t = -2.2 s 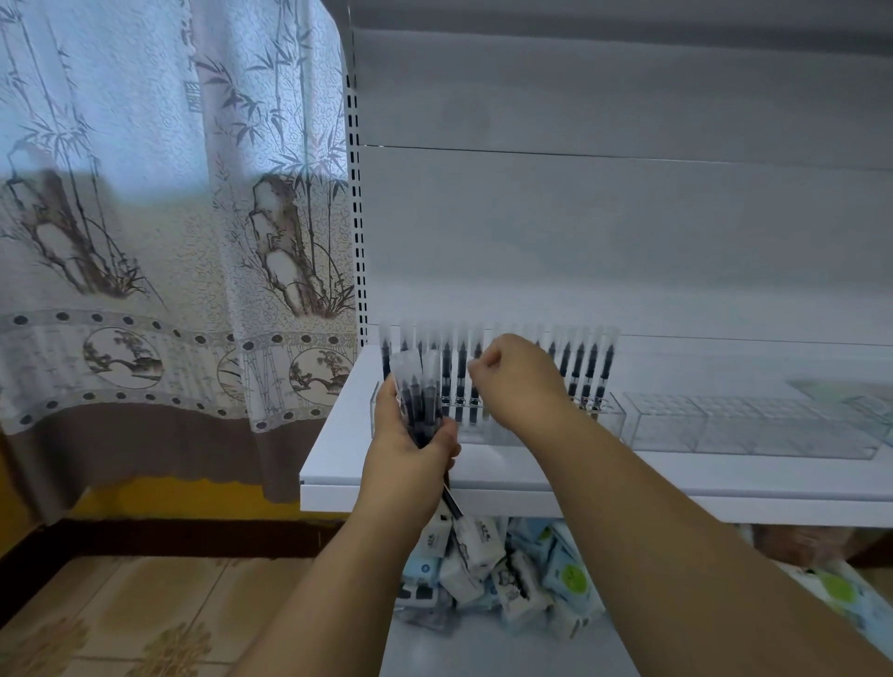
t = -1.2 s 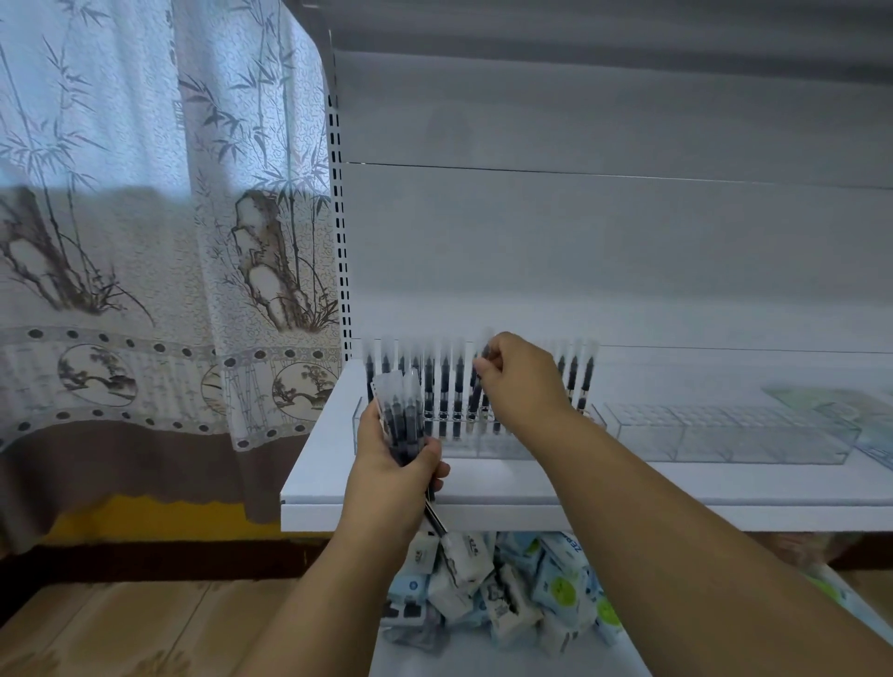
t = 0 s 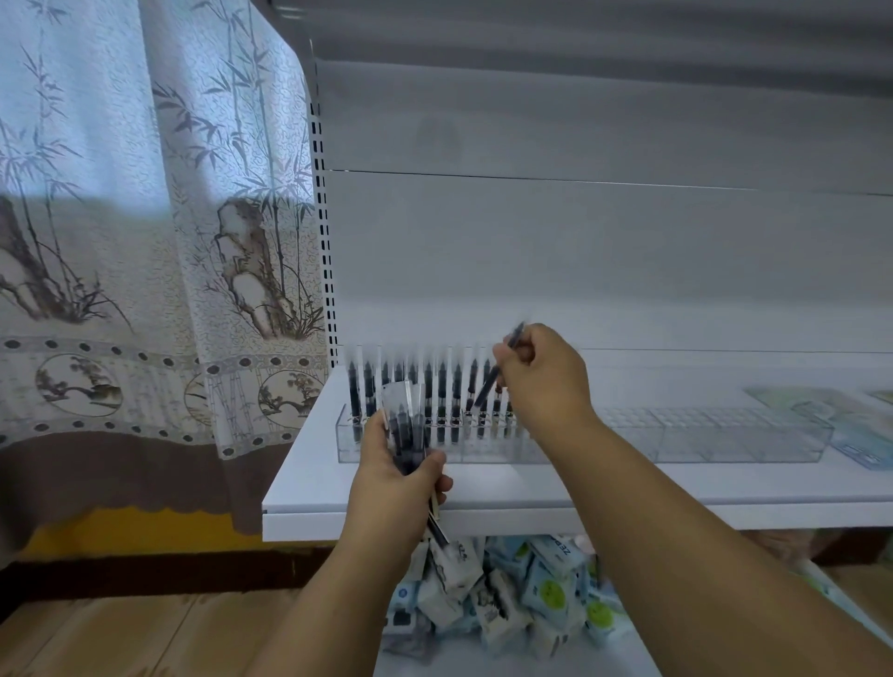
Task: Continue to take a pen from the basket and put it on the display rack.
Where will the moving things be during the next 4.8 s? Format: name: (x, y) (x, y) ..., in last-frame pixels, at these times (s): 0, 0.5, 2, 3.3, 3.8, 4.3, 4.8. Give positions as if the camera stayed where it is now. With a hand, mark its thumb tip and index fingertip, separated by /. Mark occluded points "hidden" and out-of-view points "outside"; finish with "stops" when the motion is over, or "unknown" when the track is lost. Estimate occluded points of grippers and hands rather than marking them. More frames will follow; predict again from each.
bunch of black pens: (405, 437) (401, 435) (411, 437) (452, 430) (444, 430) (439, 428) (478, 416)
black pen with clear cap: (498, 370) (472, 394) hidden hidden hidden hidden hidden
black pen with clear cap: hidden hidden hidden (501, 403) (511, 379) (500, 399) hidden
left hand: (439, 452)/(397, 405) (435, 448)/(397, 403) (442, 451)/(391, 404) (489, 443)/(461, 404) (479, 443)/(441, 396) (474, 439)/(436, 395) (503, 431)/(461, 378)
right hand: (502, 340)/(504, 350) (466, 386)/(479, 392) (494, 347)/(504, 366) (507, 380)/(504, 393) (521, 354)/(522, 364) (503, 367)/(516, 385) (512, 393)/(514, 417)

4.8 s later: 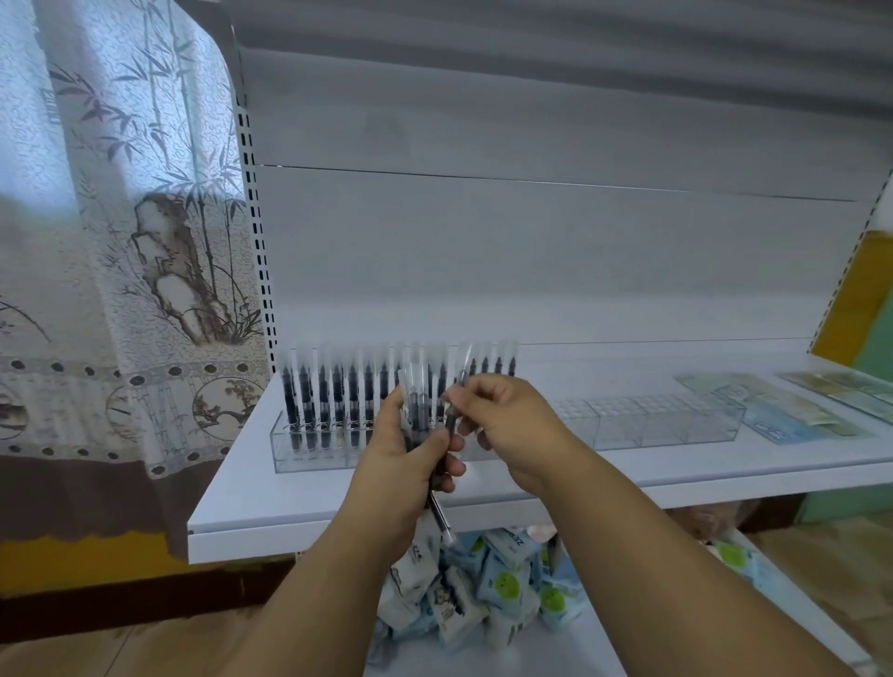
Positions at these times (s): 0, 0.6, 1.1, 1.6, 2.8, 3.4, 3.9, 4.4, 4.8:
bunch of black pens: (417, 416) (405, 422) (409, 422) (404, 420) (411, 400) (417, 399) (419, 400) (427, 403) (432, 406)
black pen with clear cap: (456, 396) (468, 367) (457, 386) (455, 395) hidden hidden hidden hidden hidden
black pen with clear cap: hidden hidden hidden hidden (491, 357) (472, 377) (474, 375) (471, 390) hidden
left hand: (442, 430)/(400, 379) (428, 433)/(391, 383) (429, 432)/(390, 383) (428, 430)/(387, 382) (405, 393)/(430, 414) (411, 390)/(435, 410) (416, 390)/(441, 408) (420, 392)/(444, 413) (442, 395)/(454, 416)
right hand: (450, 391)/(453, 415) (468, 347)/(472, 348) (456, 372)/(471, 391) (454, 380)/(467, 388) (491, 368)/(493, 360) (476, 394)/(478, 390) (477, 389)/(482, 404) (472, 399)/(473, 416) (467, 383)/(465, 396)

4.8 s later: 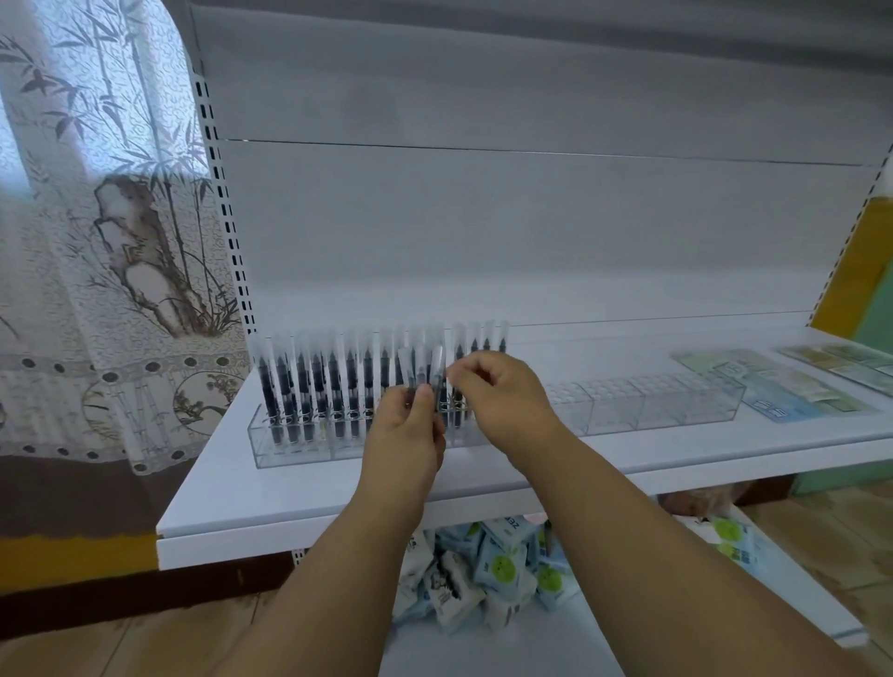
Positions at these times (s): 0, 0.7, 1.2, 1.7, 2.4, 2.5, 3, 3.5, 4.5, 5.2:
bunch of black pens: (414, 396) (411, 398) (410, 402) (437, 394) (427, 397) (425, 398) (435, 399) hidden hidden hidden
black pen with clear cap: (442, 387) (481, 364) (472, 379) hidden hidden hidden hidden hidden hidden hidden
black pen with clear cap: hidden hidden hidden (463, 382) (495, 351) (494, 358) (485, 376) hidden hidden hidden
black pen with clear cap: hidden hidden hidden hidden hidden hidden hidden (490, 370) (510, 355) (500, 382)
left hand: (425, 385)/(438, 406) (421, 391)/(435, 412) (423, 395)/(436, 416) (446, 393)/(467, 404) (437, 395)/(455, 406) (434, 395)/(453, 403) (447, 395)/(465, 401) (485, 389)/(495, 402) (454, 400)/(462, 395) (452, 404)/(460, 397)
right hand: (451, 370)/(449, 384) (487, 332)/(486, 346) (470, 351)/(486, 370) (464, 362)/(468, 370) (504, 313)/(513, 324) (501, 322)/(512, 333) (487, 352)/(499, 357) (490, 348)/(495, 352) (518, 323)/(522, 335) (505, 360)/(515, 356)

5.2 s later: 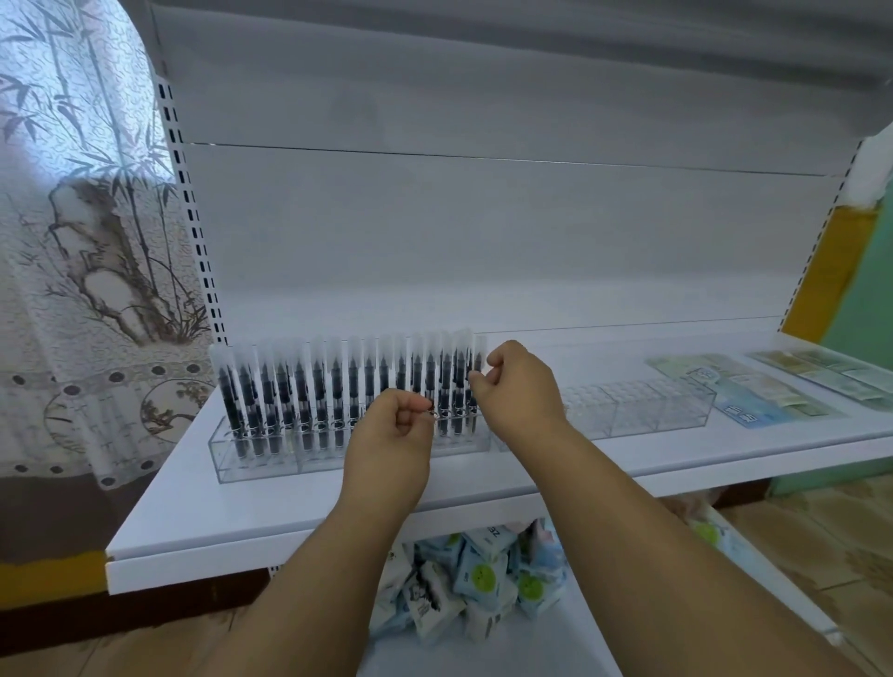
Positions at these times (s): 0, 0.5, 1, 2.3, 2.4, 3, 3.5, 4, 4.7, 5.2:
bunch of black pens: hidden hidden hidden outside outside outside outside outside (136, 537) (141, 478)
black pen with clear cap: hidden hidden hidden hidden hidden hidden outside outside (239, 447) (218, 374)
left hand: (422, 414)/(430, 407) (174, 530)/(182, 517) outside outside outside outside outside outside (178, 544)/(152, 516) (182, 486)/(159, 467)
right hand: (477, 368)/(488, 364) (205, 498)/(218, 457) outside outside outside outside outside outside (237, 443)/(241, 449) (222, 363)/(233, 367)

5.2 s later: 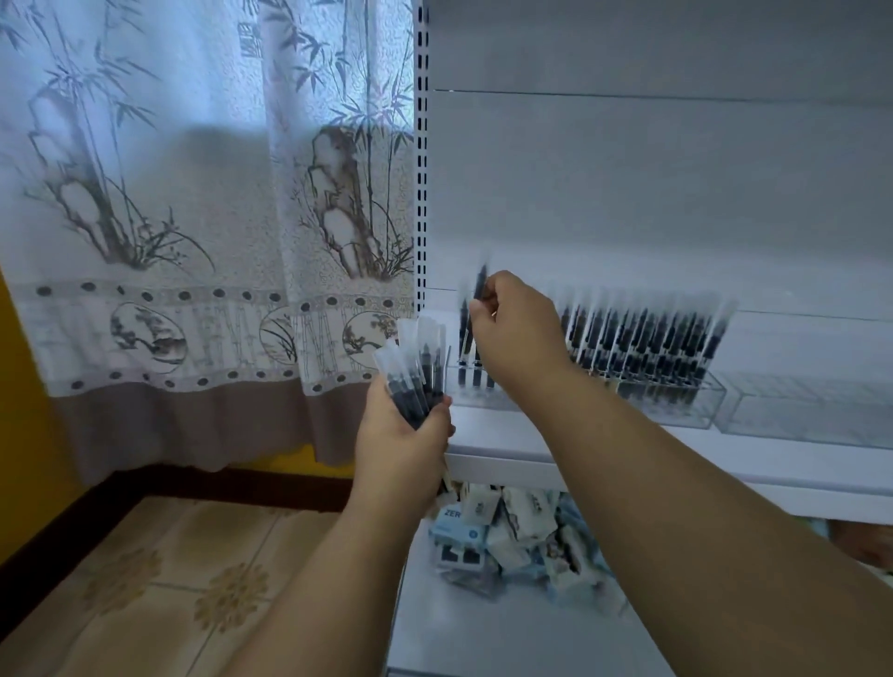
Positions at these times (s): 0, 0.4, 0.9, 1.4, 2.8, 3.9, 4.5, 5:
bunch of black pens: (414, 384) (405, 389) (418, 381) (418, 377) (435, 373) (434, 376) (443, 376) (440, 379)
black pen with clear cap: (476, 304) (462, 348) (463, 345) (463, 345) hidden hidden hidden hidden
left hand: (443, 397)/(428, 378) (435, 402)/(417, 380) (446, 391)/(429, 373) (448, 393)/(431, 372) (469, 386)/(455, 366) (462, 392)/(452, 376) (474, 393)/(466, 378) (469, 397)/(462, 383)
right hand: (476, 295)/(480, 301) (462, 337)/(469, 346) (461, 322)/(473, 353) (526, 265)/(516, 271) (496, 313)/(490, 327) (503, 328)/(516, 353) (574, 260)/(561, 273) (533, 274)/(536, 295)

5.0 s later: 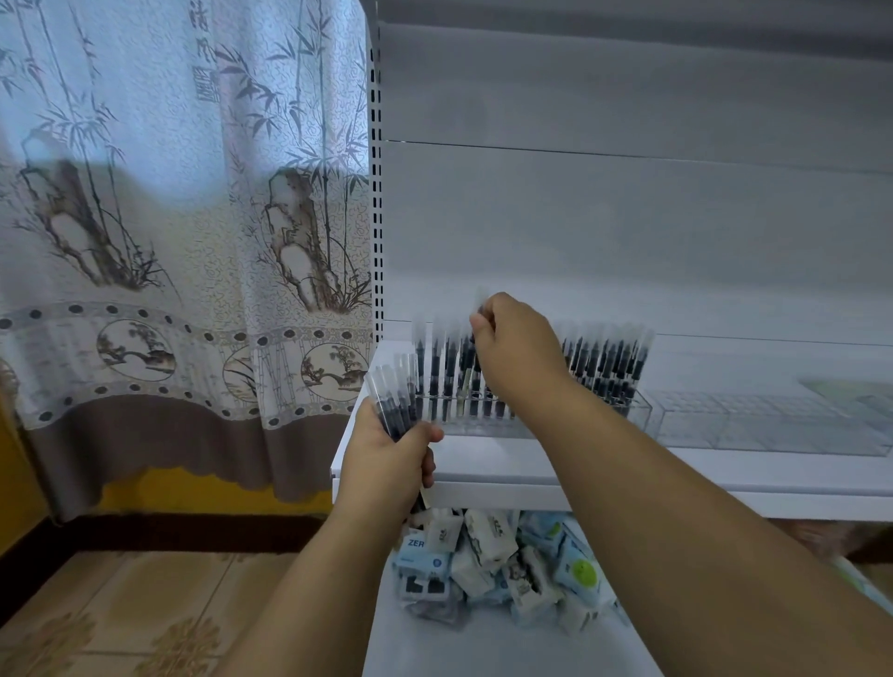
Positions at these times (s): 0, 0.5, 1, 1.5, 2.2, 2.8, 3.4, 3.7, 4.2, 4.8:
bunch of black pens: (396, 409) (400, 412) (423, 407) (418, 413) (427, 412) (424, 420) (427, 414) (440, 408) (452, 405) (450, 407)
black pen with clear cap: (474, 346) (467, 375) hidden hidden hidden hidden hidden hidden hidden hidden
black pen with clear cap: hidden hidden (460, 373) (492, 353) hidden hidden hidden hidden hidden hidden
black pen with clear cap: hidden hidden hidden hidden (452, 393) (519, 343) (493, 372) hidden hidden hidden
black pen with clear cap: hidden hidden hidden hidden hidden hidden hidden (465, 398) (526, 347) (519, 358)
left hand: (423, 425)/(417, 412) (429, 429)/(418, 413) (447, 415)/(447, 409) (439, 423)/(437, 415) (451, 426)/(462, 421) (445, 433)/(457, 431) (447, 433)/(455, 417) (466, 423)/(475, 413) (480, 409)/(480, 406) (473, 414)/(476, 407)
right hand: (479, 309)/(482, 328) (469, 349)/(485, 375) (466, 346)/(464, 362) (505, 313)/(506, 326) (458, 353)/(467, 380) (544, 285)/(539, 303) (493, 339)/(503, 359) (465, 363)/(471, 389) (561, 294)/(546, 308) (525, 320)/(526, 338)

